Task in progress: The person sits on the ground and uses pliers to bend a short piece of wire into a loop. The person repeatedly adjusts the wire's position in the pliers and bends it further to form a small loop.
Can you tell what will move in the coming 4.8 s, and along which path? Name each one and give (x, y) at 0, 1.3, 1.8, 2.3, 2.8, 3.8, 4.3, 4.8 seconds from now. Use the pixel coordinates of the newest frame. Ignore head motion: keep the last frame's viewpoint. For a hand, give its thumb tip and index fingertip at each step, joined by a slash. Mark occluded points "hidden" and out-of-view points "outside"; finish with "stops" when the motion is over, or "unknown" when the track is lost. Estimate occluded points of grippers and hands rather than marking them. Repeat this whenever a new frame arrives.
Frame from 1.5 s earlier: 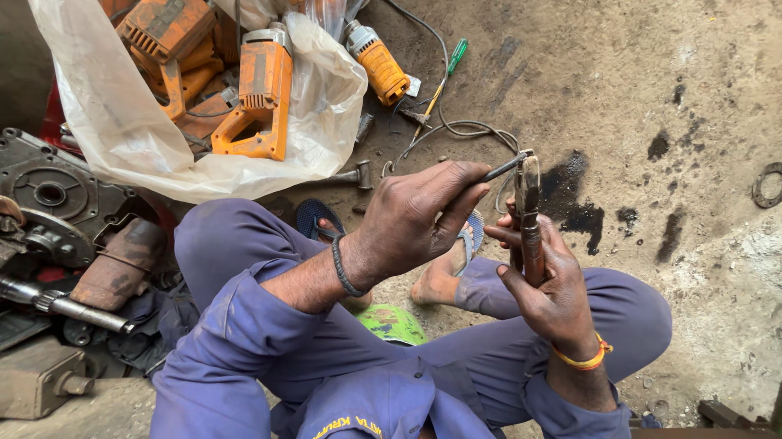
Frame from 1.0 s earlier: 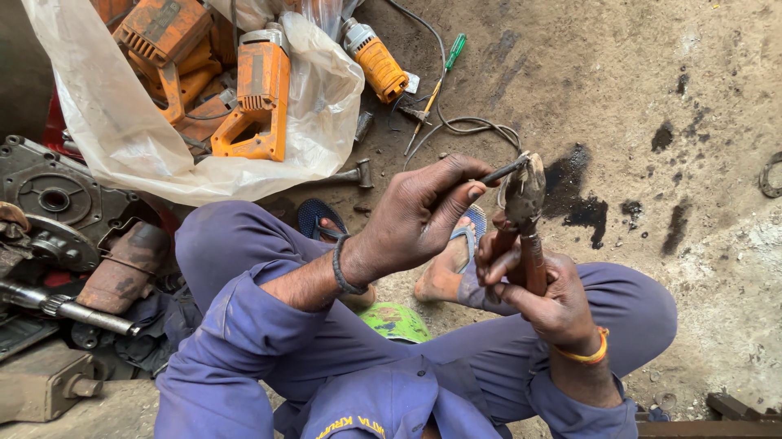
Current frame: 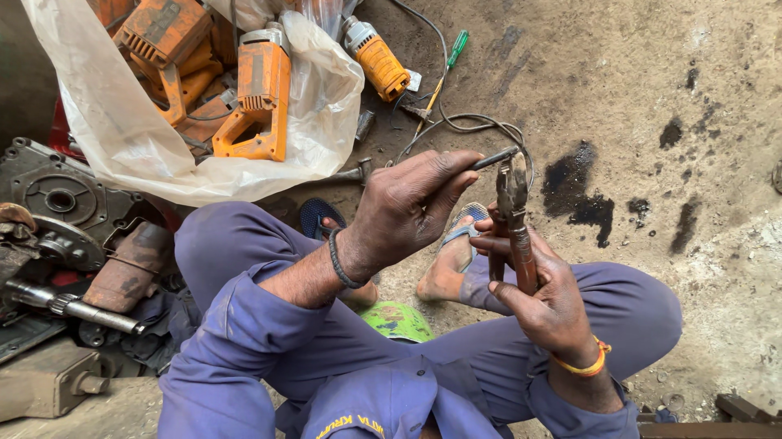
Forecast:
pliers with red-brown handles: (514, 222) (495, 238) (502, 229) (496, 237) (499, 241) (492, 221) stops
dark grey electrical wire: (491, 160) (483, 174) (488, 173) (473, 184) (479, 194) (473, 159) stops
left hand: (471, 182)/(477, 154) (461, 182)/(472, 189) (469, 183)/(472, 172) (471, 196)/(470, 170) (452, 182)/(447, 219) (458, 170)/(469, 154) stops
right hand: (498, 292)/(476, 246) (480, 306)/(496, 306) (491, 296)/(496, 295) (501, 287)/(485, 274) (498, 272)/(485, 256) (485, 278)/(461, 243) (484, 277)/(465, 245) (488, 285)/(463, 257)

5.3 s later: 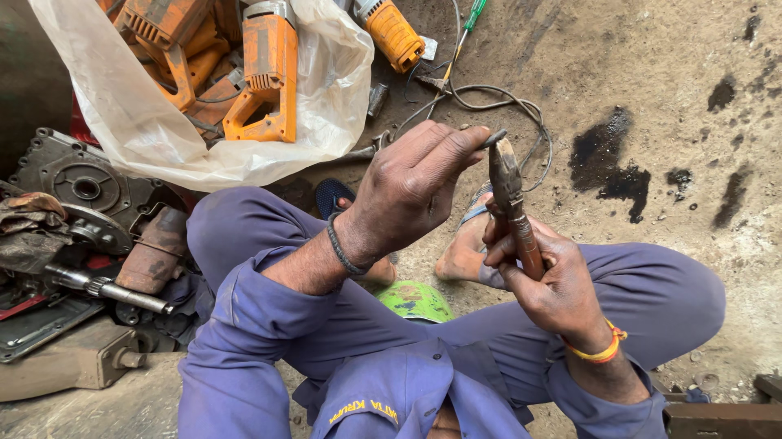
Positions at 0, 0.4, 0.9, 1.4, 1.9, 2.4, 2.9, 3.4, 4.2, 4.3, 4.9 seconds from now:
pliers with red-brown handles: (511, 204) (511, 205) (515, 211) (511, 220) (511, 218) (516, 214) (494, 204) (504, 204) (510, 200) stops
dark grey electrical wire: (492, 139) (501, 141) (497, 155) (491, 166) (495, 151) (478, 152) (462, 145) (478, 152) (487, 140) (487, 144) (487, 127)
left hand: (472, 162)/(485, 131) (476, 164)/(492, 135) (477, 174)/(488, 153) (473, 163)/(473, 198) (478, 155)/(468, 159) (491, 167)/(494, 139) (466, 136)/(470, 148) (469, 142)/(475, 150) (475, 144)/(476, 155) (467, 151)/(474, 156) (475, 148)/(468, 131)
right hand: (505, 271)/(490, 260) (505, 268)/(478, 240) (512, 255)/(491, 218) (504, 263)/(495, 265) (497, 284)/(514, 289) (525, 256)/(511, 242) (509, 244)/(491, 220) (513, 244)/(492, 230) (505, 250)/(491, 246) (502, 258)/(494, 256) (512, 274)/(487, 251)

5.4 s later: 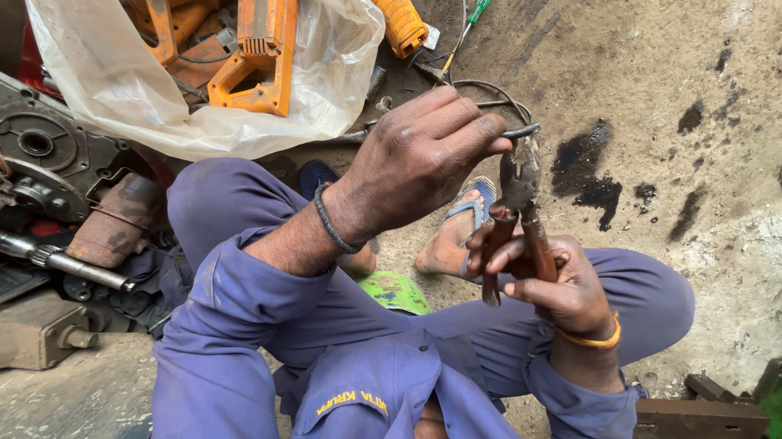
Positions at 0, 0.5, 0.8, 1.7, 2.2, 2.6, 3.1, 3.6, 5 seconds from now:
pliers with red-brown handles: (519, 210) (524, 225) (523, 229) (547, 183) (538, 190) (532, 193) (533, 200) (523, 198) (516, 208)
dark grey electrical wire: (519, 132) (518, 143) (517, 147) (520, 137) (521, 165) (514, 166) (513, 168) (501, 164) (522, 186)
left hand: (503, 154)/(500, 130) (498, 163)/(493, 140) (495, 169)/(493, 146) (501, 155)/(518, 139) (512, 183)/(522, 158) (497, 181)/(513, 166) (471, 186)/(510, 174) (488, 185)/(510, 161) (490, 205)/(519, 189)
right hand: (514, 295)/(494, 269) (540, 320)/(500, 288) (544, 321)/(509, 296) (513, 264)/(499, 219) (532, 230)/(527, 185) (536, 210)/(549, 180) (525, 212)/(554, 191) (528, 212)/(546, 204) (534, 215)/(542, 195)

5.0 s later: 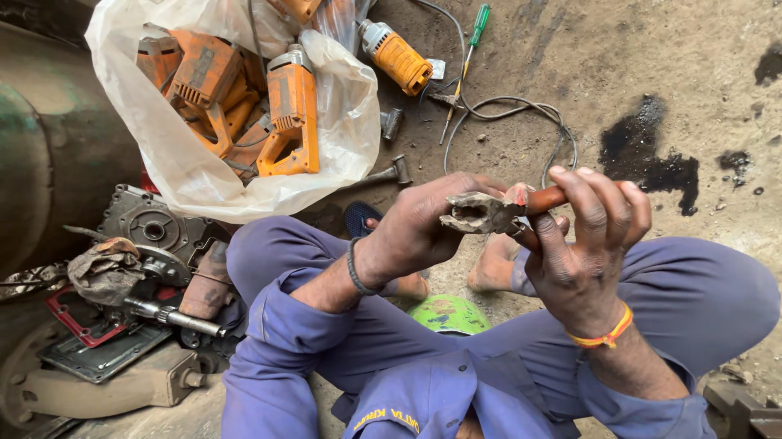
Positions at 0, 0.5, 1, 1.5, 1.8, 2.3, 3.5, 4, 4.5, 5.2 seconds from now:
pliers with red-brown handles: (511, 215) (532, 206) (525, 206) (508, 195) (509, 199) (508, 198) (515, 186) (507, 178) (511, 169) (515, 168)
dark grey electrical wire: (503, 193) (523, 175) (516, 171) (466, 169) (469, 167) (451, 187) (462, 168) (463, 161) (472, 151) (485, 161)
left hand: (479, 217)/(498, 197) (488, 215)/(507, 184) (484, 214)/(500, 187) (471, 195)/(504, 181) (470, 200)/(499, 184) (466, 198)/(484, 178) (477, 185)/(490, 175) (477, 185)/(483, 174) (479, 176)/(490, 160) (491, 180)/(510, 179)
right hand: (531, 218)/(533, 197) (540, 212)/(542, 182) (531, 212)/(536, 184) (525, 220)/(536, 189) (524, 221)/(530, 193) (517, 218)/(520, 191) (523, 215)/(528, 190) (523, 209)/(527, 186) (528, 205)/(522, 176) (533, 210)/(524, 172)

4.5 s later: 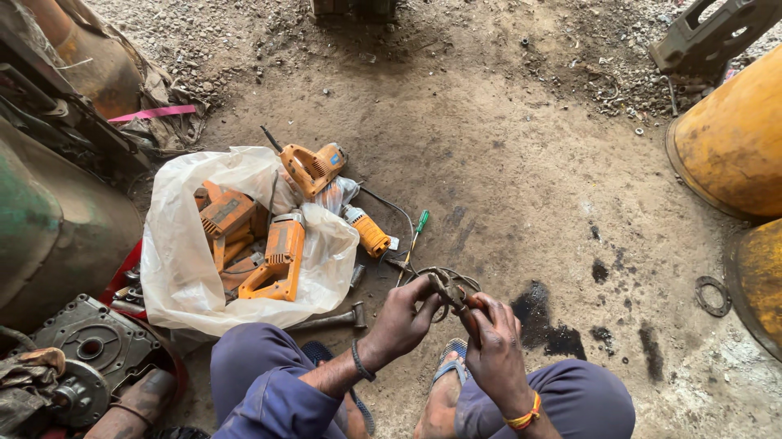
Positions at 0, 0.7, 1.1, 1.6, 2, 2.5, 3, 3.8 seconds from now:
pliers with red-brown handles: (457, 299) (459, 300) (461, 299) (468, 295) (458, 308) (455, 314) stops
dark grey electrical wire: (435, 279) (441, 290) (445, 282) (448, 283) (437, 284) (444, 296) (445, 300) (451, 302)
left hand: (440, 296)/(446, 286) (446, 303)/(458, 304) (445, 302)/(455, 306) (448, 297)/(453, 306) (442, 307)/(451, 302) (434, 310)/(460, 303) (432, 317)/(457, 303) (435, 319)/(460, 304)
right hand: (470, 326)/(465, 303) (473, 331)/(465, 303) (464, 340)/(455, 312) (475, 333)/(468, 297) (465, 336)/(460, 301) (464, 334)/(469, 309) (468, 336)/(475, 312) (471, 335)/(473, 311)

